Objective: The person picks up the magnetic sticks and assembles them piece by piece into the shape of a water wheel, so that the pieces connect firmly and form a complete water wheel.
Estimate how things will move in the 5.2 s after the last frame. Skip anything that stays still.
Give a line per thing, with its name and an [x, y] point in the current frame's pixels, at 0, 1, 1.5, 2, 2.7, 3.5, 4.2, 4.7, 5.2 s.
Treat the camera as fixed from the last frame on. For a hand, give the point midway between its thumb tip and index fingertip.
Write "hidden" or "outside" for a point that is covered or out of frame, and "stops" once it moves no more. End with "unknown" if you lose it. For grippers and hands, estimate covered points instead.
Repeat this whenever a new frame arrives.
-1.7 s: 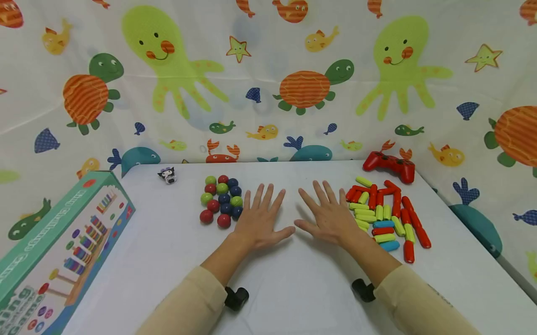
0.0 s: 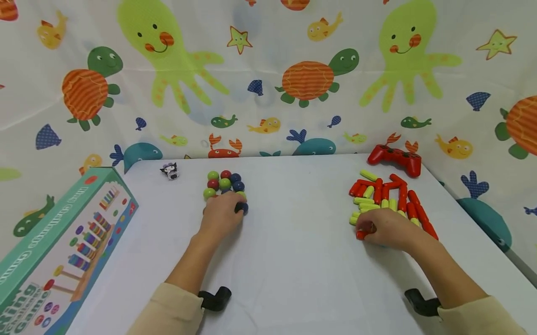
dark blue magnetic ball: [243, 208] [281, 224] [284, 224] [291, 229] stops
red magnetic stick: [364, 233] [310, 219] [293, 223] [293, 215] [285, 211] [282, 208] stops
yellow-green magnetic stick: hidden hidden hidden [357, 221] [357, 221] [352, 217] [337, 215] [303, 216] [303, 216]
left hand: [239, 207] [277, 224] [282, 225] [288, 229] stops
right hand: [354, 238] [312, 220] [292, 222] [291, 211] [332, 208] [346, 225] [329, 219] [298, 221] [316, 214]

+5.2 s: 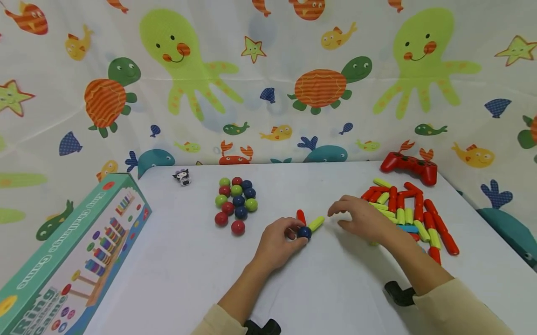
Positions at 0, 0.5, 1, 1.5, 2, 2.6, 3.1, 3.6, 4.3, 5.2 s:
dark blue magnetic ball: [304, 234] [303, 232] [303, 232] [305, 232] [307, 233] [308, 232] [307, 232] [306, 232] [307, 231] [317, 235]
red magnetic stick: [301, 218] [298, 216] [295, 216] hidden hidden hidden hidden hidden hidden [314, 257]
yellow-green magnetic stick: [316, 223] [314, 221] [311, 218] [306, 217] [304, 216] [303, 215] [295, 215] [297, 215] [297, 215] hidden
yellow-green magnetic stick: [376, 223] [372, 221] [331, 227] [319, 231] [319, 228] [322, 225] [317, 221] [318, 222] [317, 221] hidden
yellow-green magnetic stick: [393, 240] [393, 240] [393, 240] [393, 240] [393, 240] [386, 241] [381, 242] [363, 236] [327, 236] [322, 224]
left hand: [301, 235] [300, 233] [300, 235] [303, 235] [307, 233] [308, 233] [306, 232] [306, 233] [307, 232] [317, 235]
right hand: [330, 221] [365, 227] [323, 230] [311, 233] [312, 231] [318, 226] [370, 239] [356, 237] [319, 236] [316, 220]

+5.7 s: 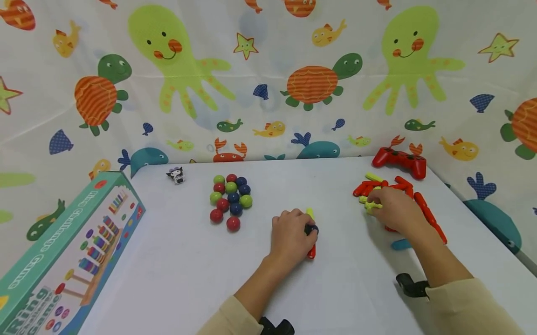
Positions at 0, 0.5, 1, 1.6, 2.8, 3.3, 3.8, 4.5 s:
red magnetic stick: [312, 250] [313, 253] [312, 253] [312, 254] [317, 252] [319, 252] [321, 252] [329, 241]
yellow-green magnetic stick: [376, 212] [374, 212] [367, 216] [327, 224] [322, 219] [321, 219] [320, 217] [309, 215]
yellow-green magnetic stick: [373, 206] [373, 206] [373, 206] [373, 206] [367, 210] [336, 231] [326, 233] [328, 225]
right hand: [362, 211] [370, 217] [360, 220] [322, 226] [360, 214] [331, 233] [322, 236] [322, 227]

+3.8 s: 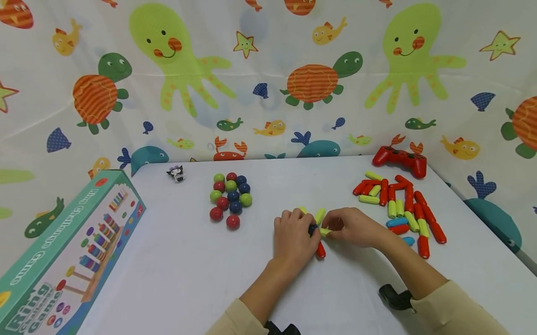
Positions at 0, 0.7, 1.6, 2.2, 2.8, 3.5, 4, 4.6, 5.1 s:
red magnetic stick: [321, 250] [328, 240] [329, 243] [328, 243] [331, 241] hidden hidden [323, 224] [322, 223]
yellow-green magnetic stick: hidden [315, 248] [313, 247] [311, 247] [317, 247] [322, 247] [326, 247] hidden hidden
yellow-green magnetic stick: hidden hidden [301, 231] [295, 233] [297, 238] [300, 241] [304, 244] [312, 246] [316, 246]
yellow-green magnetic stick: [303, 210] hidden hidden [297, 220] [296, 224] [295, 228] [296, 230] [298, 237] [301, 239]
yellow-green magnetic stick: [320, 216] [308, 214] [310, 213] [310, 212] [305, 214] [301, 217] [301, 217] [297, 223] [297, 226]
yellow-green magnetic stick: [326, 232] [327, 224] [327, 224] [325, 225] [324, 222] [319, 221] [318, 220] [312, 213] [310, 212]
red magnetic ball: [233, 221] [233, 221] [233, 221] [249, 223] [265, 224] [278, 225] [279, 229] [283, 246] [286, 250]
dark blue magnetic ball: [236, 207] [236, 207] [236, 207] [236, 207] [236, 207] [236, 207] [236, 207] [270, 217] [280, 222]
left hand: [312, 229] [310, 228] [306, 229] [247, 213] [260, 223] [252, 208] [234, 206] [265, 216] [269, 216]
right hand: [321, 234] [322, 226] [311, 228] [307, 230] [306, 230] [303, 231] [305, 230] stops

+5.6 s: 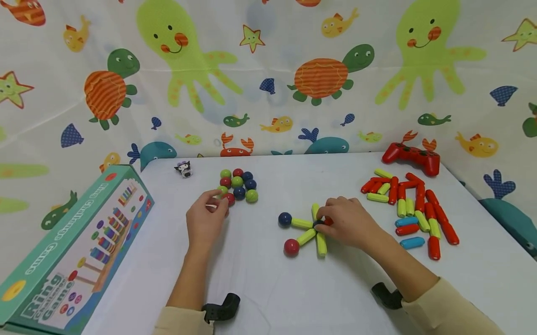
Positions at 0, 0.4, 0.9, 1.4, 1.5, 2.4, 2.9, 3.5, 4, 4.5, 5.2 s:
red magnetic stick: [328, 221] [326, 216] [323, 211] [320, 206] [315, 208] [311, 209] [307, 213] [307, 215] [305, 219] stops
yellow-green magnetic stick: hidden hidden hidden hidden hidden hidden [321, 205] [318, 208] [312, 210] stops
yellow-green magnetic stick: [321, 245] [329, 242] [338, 240] hidden hidden hidden hidden hidden hidden hidden hidden
yellow-green magnetic stick: [306, 237] [313, 238] [321, 239] [327, 240] [331, 240] [335, 239] hidden hidden hidden hidden hidden
yellow-green magnetic stick: [302, 223] [304, 226] [308, 229] [312, 235] [315, 236] [319, 238] [322, 239] [326, 239] [331, 240] stops
yellow-green magnetic stick: [315, 211] [313, 211] [309, 213] [306, 217] [305, 220] [305, 224] [307, 228] [308, 232] [312, 236] [316, 237] [316, 238]
red magnetic ball: [291, 248] [303, 254] [317, 257] [332, 259] [341, 257] [349, 252] [355, 248] hidden hidden hidden hidden
dark blue magnetic ball: [285, 220] [286, 227] [291, 235] [298, 247] [306, 252] [315, 257] [323, 259] [330, 259] [342, 256] [349, 253] [349, 251]
red magnetic ball: [223, 210] [222, 210] [239, 216] [270, 217] [274, 217] [287, 225] [289, 234] [293, 240] [301, 249] [308, 254] [309, 254]
green magnetic ball: [252, 196] [252, 196] [252, 196] [252, 196] [252, 196] [252, 196] [252, 195] [270, 208] [283, 216] [287, 220] [287, 221]
left hand: [219, 195] [216, 203] [233, 215] [265, 217] [270, 217] [272, 210] [248, 195] [266, 207] [280, 218] [285, 220] [222, 195]

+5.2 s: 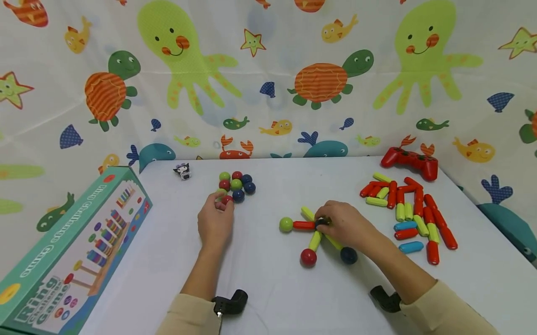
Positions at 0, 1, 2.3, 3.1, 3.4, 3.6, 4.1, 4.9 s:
red magnetic stick: [304, 225] [311, 238] [311, 238] [322, 242] [322, 242] [321, 242] [322, 241] [314, 243]
yellow-green magnetic stick: [308, 214] [302, 225] [303, 227] [308, 237] [308, 236] [309, 236] [309, 236] [300, 237]
yellow-green magnetic stick: hidden [313, 210] [313, 212] [304, 218] [304, 218] [304, 218] [302, 219] [298, 219]
yellow-green magnetic stick: [315, 241] [331, 242] [331, 242] [314, 209] [314, 209] [314, 209] [311, 209] [311, 212]
red magnetic ball: hidden [335, 201] [334, 201] [311, 200] stops
red magnetic ball: [309, 258] [342, 258] [343, 258] hidden hidden hidden hidden [350, 246]
green magnetic ball: [286, 224] [299, 251] [299, 252] [323, 262] [323, 262] [324, 261] [326, 261] [313, 263]
red magnetic ball: [227, 200] [267, 221] [286, 227] [294, 249] [294, 249] [295, 248] [296, 250] [286, 247]
dark blue magnetic ball: [238, 195] [238, 195] [240, 194] [275, 214] [284, 212] stops
left hand: [221, 197] [261, 219] [233, 192] [270, 212] [279, 211] stops

